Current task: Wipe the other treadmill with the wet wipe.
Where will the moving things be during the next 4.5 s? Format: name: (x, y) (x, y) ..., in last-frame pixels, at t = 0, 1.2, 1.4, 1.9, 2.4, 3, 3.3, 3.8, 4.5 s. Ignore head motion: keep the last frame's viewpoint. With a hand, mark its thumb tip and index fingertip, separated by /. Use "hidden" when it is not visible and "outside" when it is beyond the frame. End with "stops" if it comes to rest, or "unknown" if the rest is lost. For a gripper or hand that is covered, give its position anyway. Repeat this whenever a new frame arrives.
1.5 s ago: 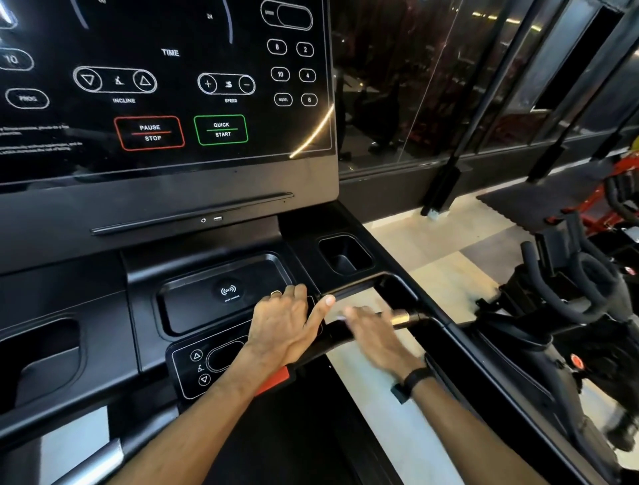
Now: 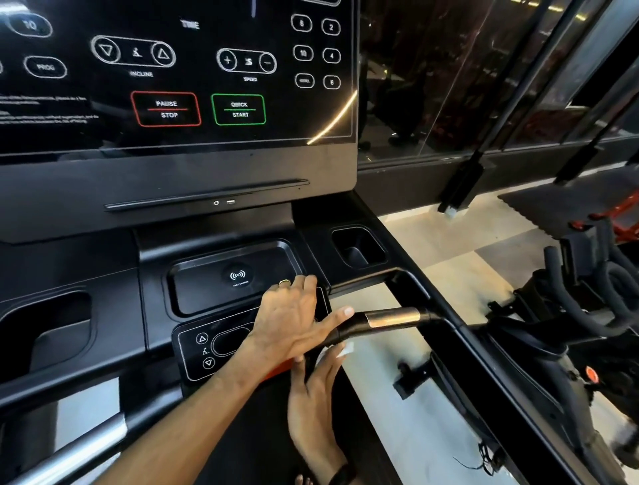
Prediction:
white wet wipe: (345, 349) (333, 288) (331, 281) (319, 260) (309, 244) (308, 278) (246, 302) (170, 321) (145, 262)
left hand: (350, 306)/(310, 282) (349, 291)/(308, 291) (347, 287)/(307, 292) (330, 256)/(310, 302) (238, 244)/(240, 251) (139, 265)/(127, 261) (109, 270)/(106, 260) (98, 268)/(96, 260) (123, 258)/(113, 256)
right hand: (302, 346)/(349, 329) (329, 325)/(325, 287) (335, 302)/(327, 271) (322, 254)/(320, 254) (307, 239)/(309, 236) (311, 292)/(312, 281) (264, 305)/(261, 299) (157, 309)/(160, 300) (173, 266)/(163, 268)

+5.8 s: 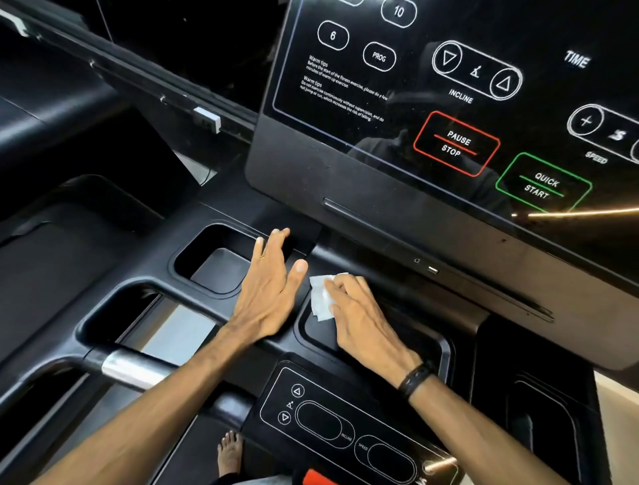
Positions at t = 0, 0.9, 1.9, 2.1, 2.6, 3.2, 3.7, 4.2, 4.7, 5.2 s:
white wet wipe: (321, 296) (321, 343) (428, 356) (419, 384) (412, 390) (448, 421) (508, 433) outside outside (511, 454)
left hand: (303, 257)/(285, 229) (319, 274)/(294, 231) (342, 301)/(333, 263) (347, 296)/(334, 268) (346, 289)/(332, 266) (350, 301)/(339, 274) (422, 385)/(434, 359) (513, 420)/(520, 389) (511, 417)/(520, 381) (511, 396)/(519, 377)
right hand: (341, 307)/(326, 291) (338, 335)/(334, 339) (440, 358)/(435, 358) (432, 382)/(429, 384) (425, 402)/(424, 397) (436, 417)/(446, 407) (514, 462)/(503, 444) outside outside outside/(527, 484)

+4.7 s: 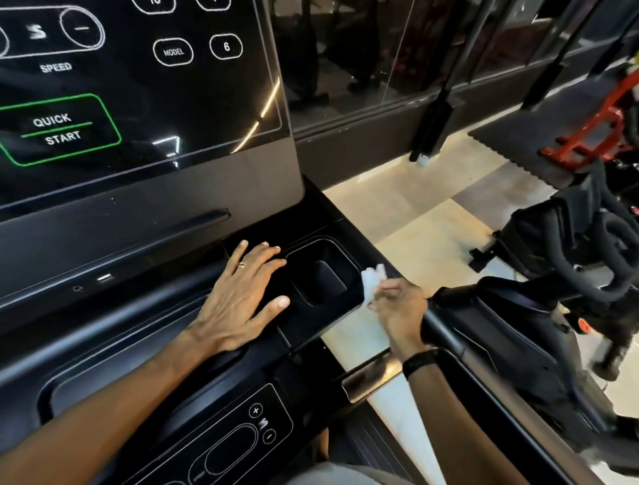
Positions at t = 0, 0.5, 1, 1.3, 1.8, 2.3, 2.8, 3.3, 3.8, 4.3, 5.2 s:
white wet wipe: (372, 283) (320, 304) (360, 277) (364, 239) (356, 230) (350, 217) (333, 214) (325, 217) (261, 279) (288, 315) (293, 322)
left hand: (286, 295)/(280, 261) (275, 282)/(278, 259) (275, 282)/(280, 250) (272, 283)/(280, 248) (279, 280)/(275, 251) (284, 282)/(273, 247) (284, 278)/(265, 243) (273, 270)/(255, 240) (235, 275)/(228, 260) (234, 275)/(232, 271) (239, 275)/(237, 274)
right hand: (373, 300)/(373, 292) (347, 309)/(338, 310) (353, 286)/(364, 273) (358, 244)/(368, 244) (348, 236)/(358, 234) (341, 227)/(349, 224) (318, 231)/(335, 216) (314, 246)/(329, 224) (258, 334)/(255, 278) (305, 369)/(281, 308) (310, 380)/(288, 319)

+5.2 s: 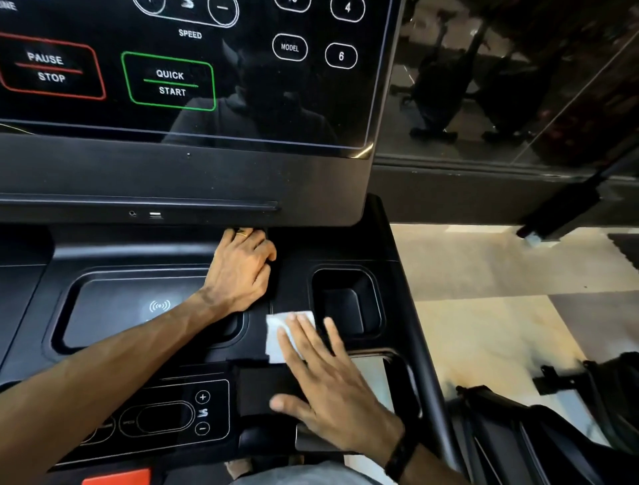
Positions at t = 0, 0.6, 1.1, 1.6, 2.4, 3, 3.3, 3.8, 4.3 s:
white wet wipe: (287, 334) (305, 324) (319, 316) (342, 316) (376, 315) (366, 301) (364, 287) (371, 311) (319, 300)
right hand: (270, 399)/(285, 328) (296, 274)/(298, 299) (310, 264)/(306, 301) (327, 315)/(347, 347) (340, 327)/(356, 348) (343, 330)/(371, 334) (346, 320)/(362, 321) (385, 324)/(354, 323) (309, 295)/(319, 299)

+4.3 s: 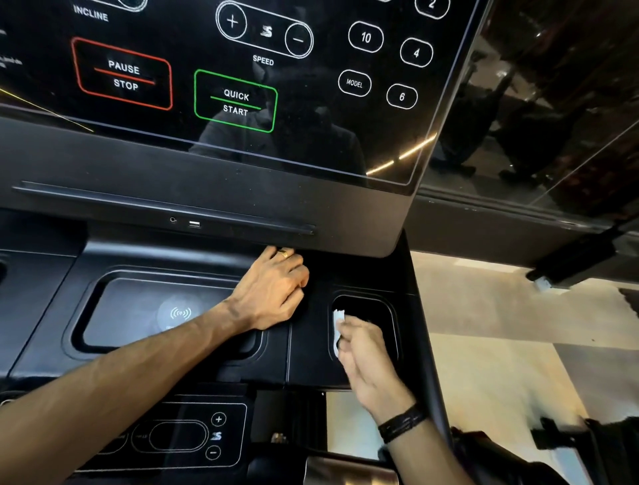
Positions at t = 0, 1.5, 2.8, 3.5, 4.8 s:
white wet wipe: (338, 328) (344, 312) (326, 284) (401, 274) (398, 288)
left hand: (299, 286)/(295, 288) (295, 286)/(291, 287) (295, 282)/(287, 290) (297, 282)/(289, 291) (311, 308)/(299, 305)
right hand: (328, 321)/(340, 328) (353, 308)/(338, 318) (318, 308)/(335, 277) (384, 276)/(411, 270) (388, 310)/(402, 277)

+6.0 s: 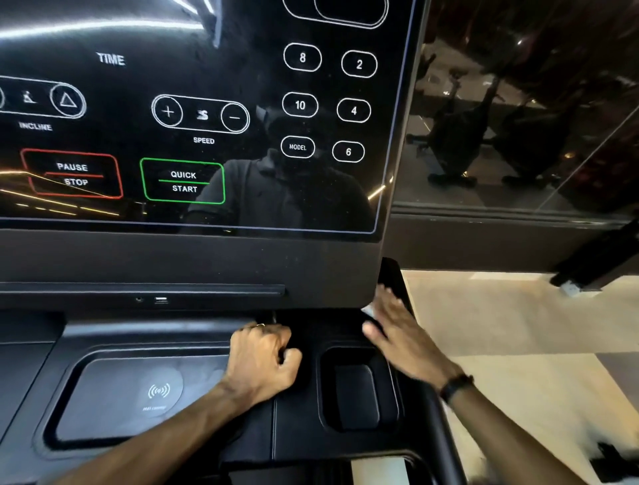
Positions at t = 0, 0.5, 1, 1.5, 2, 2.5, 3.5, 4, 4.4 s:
white wet wipe: (370, 310) (358, 322) hidden hidden hidden hidden (451, 465) outside outside
left hand: (288, 350)/(272, 356) (288, 345)/(274, 357) (314, 369)/(293, 380) (365, 451)/(343, 445) (368, 460)/(342, 437) (366, 454)/(341, 439) (359, 464)/(329, 450) (383, 473)/(354, 456) (456, 464)/(430, 445)
right hand: (359, 315)/(371, 283) (353, 338)/(360, 303) (424, 387)/(435, 397) (444, 447)/outside (443, 458)/outside (437, 478)/outside (440, 469)/(445, 447) outside/(452, 471) outside

